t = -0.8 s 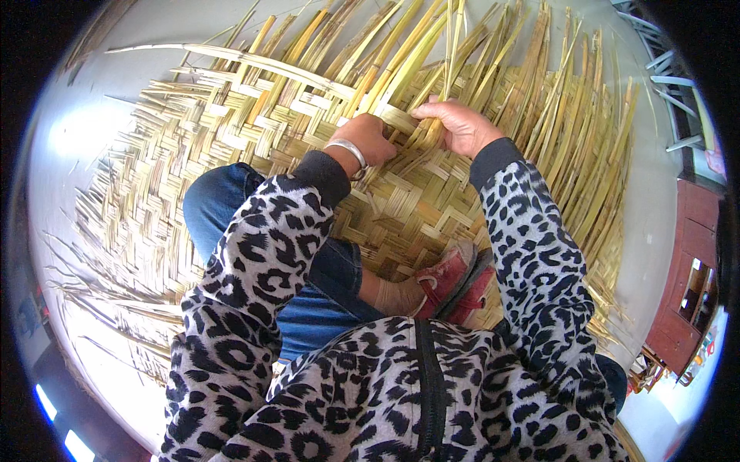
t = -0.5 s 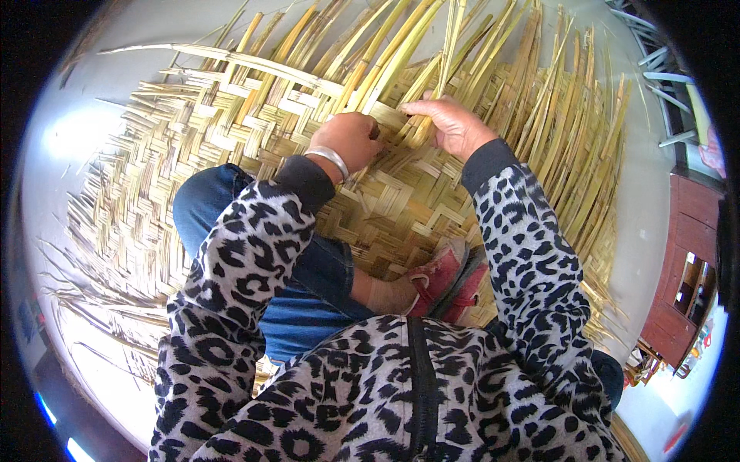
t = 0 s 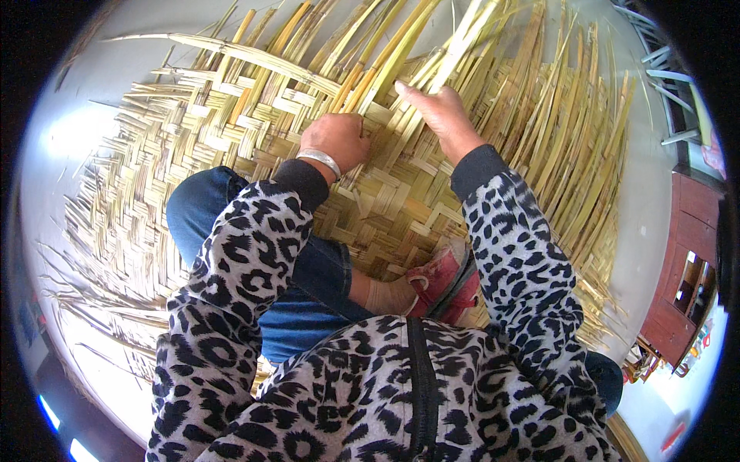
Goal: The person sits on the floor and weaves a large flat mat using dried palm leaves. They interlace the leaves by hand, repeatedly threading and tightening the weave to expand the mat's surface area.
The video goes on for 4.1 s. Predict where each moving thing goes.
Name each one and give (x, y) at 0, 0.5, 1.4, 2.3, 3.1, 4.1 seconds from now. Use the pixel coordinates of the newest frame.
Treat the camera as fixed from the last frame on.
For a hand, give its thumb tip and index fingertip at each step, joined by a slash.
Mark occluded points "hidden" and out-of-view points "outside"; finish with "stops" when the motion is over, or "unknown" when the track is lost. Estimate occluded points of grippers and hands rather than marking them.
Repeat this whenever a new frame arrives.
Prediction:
long pale palm leaf strip: (254, 55) (249, 61) (198, 44) (277, 58) (305, 17) outside
left hand: (369, 140)/(352, 135) (341, 101)/(331, 111) (272, 63)/(256, 73) outside/(301, 7) (310, 65)/(292, 60) (330, 55)/(306, 56)
right hand: (404, 90)/(412, 95) (396, 133)/(421, 106) (383, 136)/(376, 112) (317, 85)/(329, 86) (322, 77)/(335, 84) (333, 79)/(340, 82)

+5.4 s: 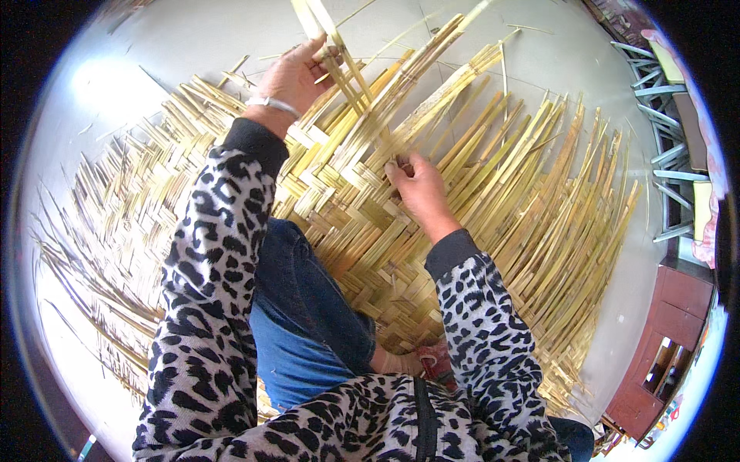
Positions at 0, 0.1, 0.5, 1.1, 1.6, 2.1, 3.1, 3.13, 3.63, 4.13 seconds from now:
long pale palm leaf strip: (330, 46) (293, 50) (249, 72) (293, 52) (368, 53) (404, 56) (237, 54) (235, 51) (228, 71) (233, 71)
left hand: (317, 40)/(329, 44) (305, 54)/(313, 57) (285, 82)/(283, 87) (287, 52)/(304, 64) (347, 103)/(335, 96) (350, 108)/(331, 103) (283, 80)/(270, 83) (282, 83)/(267, 84) (294, 119)/(291, 113) (306, 129)/(290, 117)
right hand: (389, 165)/(398, 163) (390, 167)/(397, 166) (397, 171)/(398, 171) (329, 125)/(340, 129) (340, 115)/(354, 128) (349, 115)/(358, 129) (348, 141)/(346, 133) (348, 144)/(343, 136) (336, 161)/(336, 154) (368, 251)/(361, 230)

